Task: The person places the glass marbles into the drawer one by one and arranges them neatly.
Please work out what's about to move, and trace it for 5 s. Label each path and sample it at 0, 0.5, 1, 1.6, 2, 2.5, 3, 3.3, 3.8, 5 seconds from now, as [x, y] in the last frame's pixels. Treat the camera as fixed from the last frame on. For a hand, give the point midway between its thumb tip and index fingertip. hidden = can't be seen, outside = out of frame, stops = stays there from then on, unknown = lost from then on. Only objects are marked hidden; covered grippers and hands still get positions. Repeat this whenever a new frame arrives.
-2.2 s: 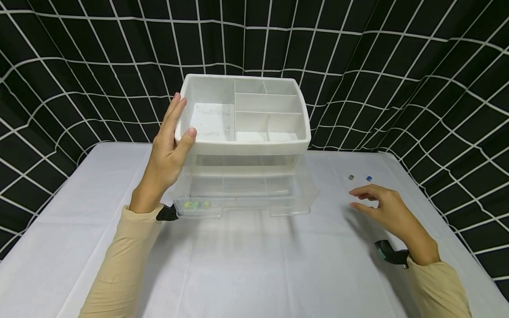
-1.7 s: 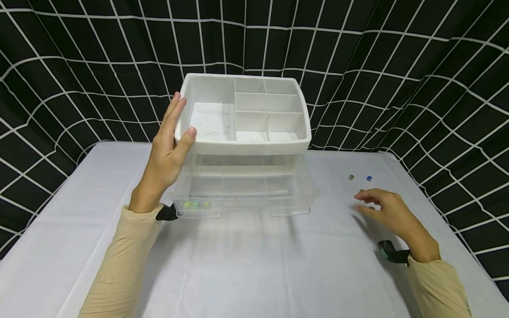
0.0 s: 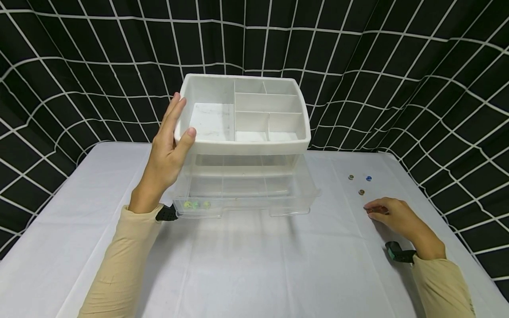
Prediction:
red-orange swirl glass marble: [368, 210] [363, 209] [360, 205] [356, 201] [352, 198] [350, 196] [347, 195] [347, 195] [340, 193] [327, 172]
right hand: [372, 213] [367, 210] [363, 207] [359, 202] [355, 200] [351, 199] [348, 197] [348, 197] [342, 195] [331, 176]

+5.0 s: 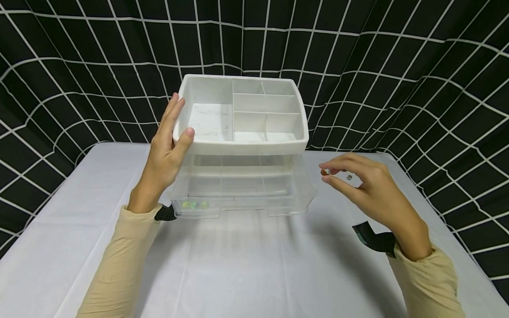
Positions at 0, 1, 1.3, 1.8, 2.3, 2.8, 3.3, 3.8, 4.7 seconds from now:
red-orange swirl glass marble: [324, 172] [297, 165] [287, 167] [277, 173] [272, 179] [269, 182] [267, 185] [237, 194] [237, 194]
right hand: [329, 176] [302, 170] [292, 173] [283, 178] [280, 183] [278, 188] [276, 189] [281, 179] [305, 171]

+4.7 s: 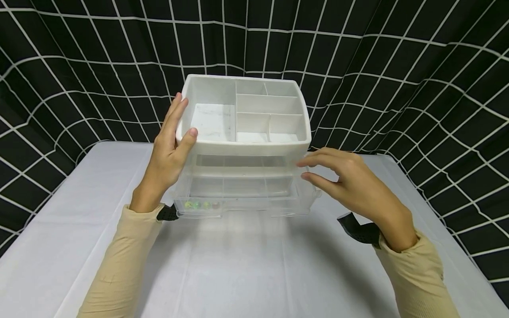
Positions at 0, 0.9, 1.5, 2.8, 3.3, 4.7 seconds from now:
right hand: [308, 172] [331, 182] [340, 189] [342, 187] [350, 187] [363, 194]

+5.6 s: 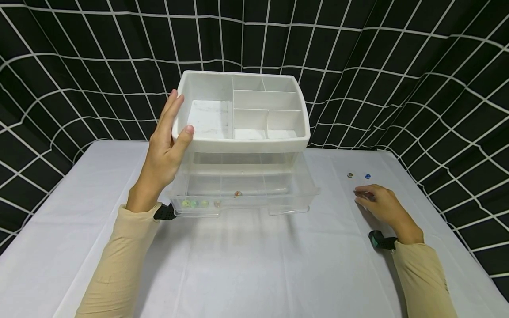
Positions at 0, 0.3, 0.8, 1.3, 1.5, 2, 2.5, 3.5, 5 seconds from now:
amber swirl glass marble: [358, 193] [356, 196] [356, 197] [354, 195] [353, 194] [352, 191] [352, 189] [346, 185] [341, 185]
right hand: [361, 195] [360, 197] [360, 198] [358, 196] [357, 195] [356, 192] [354, 190] [348, 186] [343, 187]

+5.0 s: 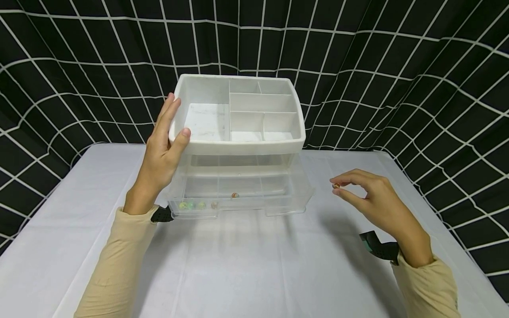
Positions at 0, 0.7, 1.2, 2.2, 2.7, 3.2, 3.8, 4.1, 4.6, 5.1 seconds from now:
amber swirl glass marble: [336, 185] [332, 188] [329, 188] [318, 179] [306, 173] [287, 172] [273, 175] [270, 178] [267, 183] [264, 185]
right hand: [338, 188] [336, 192] [332, 191] [322, 184] [309, 178] [290, 176] [277, 178] [274, 182] [271, 187] [268, 191]

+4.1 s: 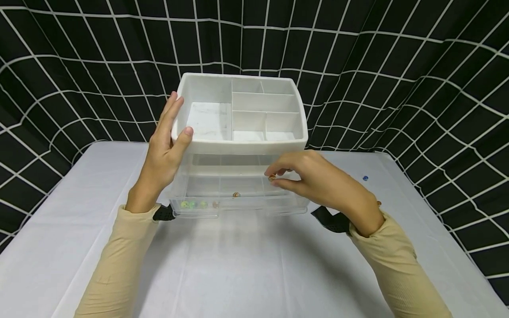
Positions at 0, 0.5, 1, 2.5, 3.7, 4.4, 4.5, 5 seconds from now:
amber swirl glass marble: [272, 178] [269, 183] [266, 184] [244, 194] stops
right hand: [276, 182] [273, 187] [270, 191] [303, 176] [355, 182] [365, 185] stops

